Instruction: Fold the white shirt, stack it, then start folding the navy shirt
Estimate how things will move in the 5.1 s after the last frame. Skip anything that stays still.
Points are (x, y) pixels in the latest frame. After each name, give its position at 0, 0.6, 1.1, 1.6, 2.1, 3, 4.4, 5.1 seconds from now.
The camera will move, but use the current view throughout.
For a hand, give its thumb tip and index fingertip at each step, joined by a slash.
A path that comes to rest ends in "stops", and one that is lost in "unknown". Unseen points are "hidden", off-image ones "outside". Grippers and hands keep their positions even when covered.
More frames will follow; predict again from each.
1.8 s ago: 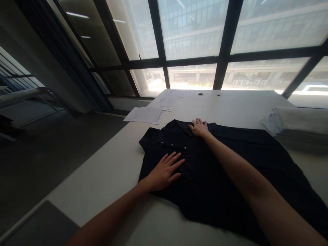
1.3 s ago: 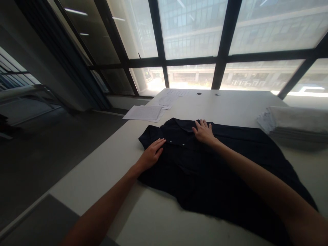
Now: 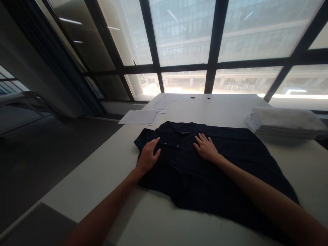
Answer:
left hand: (160, 149)/(159, 137) (137, 135)/(139, 132) (155, 147)/(159, 143) (157, 127)/(161, 129) (162, 137)/(161, 131) (161, 145)/(164, 137) (170, 125)/(169, 124) (161, 132)/(163, 132)
right hand: (194, 143)/(195, 136) (195, 144)/(195, 137) (196, 145)/(195, 137) (196, 145)/(195, 137) (196, 144)/(199, 135) (219, 146)/(220, 138) (239, 131)/(233, 128) (253, 144)/(246, 144)

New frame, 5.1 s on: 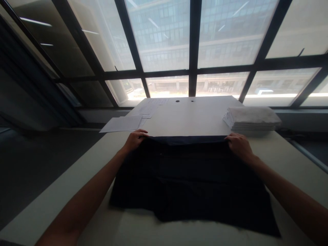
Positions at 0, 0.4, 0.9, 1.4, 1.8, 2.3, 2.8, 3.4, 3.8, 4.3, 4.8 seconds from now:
left hand: (146, 137)/(149, 137) (149, 141)/(156, 138) (159, 147)/(169, 143) (164, 147)/(169, 144) (188, 148)/(192, 140) unknown
right hand: (230, 140)/(225, 140) (232, 145)/(225, 143) (231, 148)/(227, 149) (230, 148)/(225, 148) (189, 145)/(190, 137) (217, 141)/(222, 135) (221, 141)/(226, 135) stops

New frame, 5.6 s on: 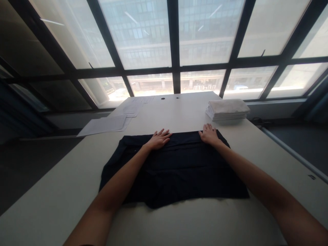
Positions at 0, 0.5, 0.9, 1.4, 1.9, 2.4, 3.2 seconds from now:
navy polo shirt: (172, 166) (171, 164) (171, 164) (171, 164) (171, 164) (171, 164) (178, 169)
right hand: (199, 131)/(204, 125) (168, 137)/(171, 130) (191, 135)/(196, 128) (208, 132)/(211, 126) (197, 144)/(195, 138) (213, 146)/(213, 138) (210, 151)/(207, 141)

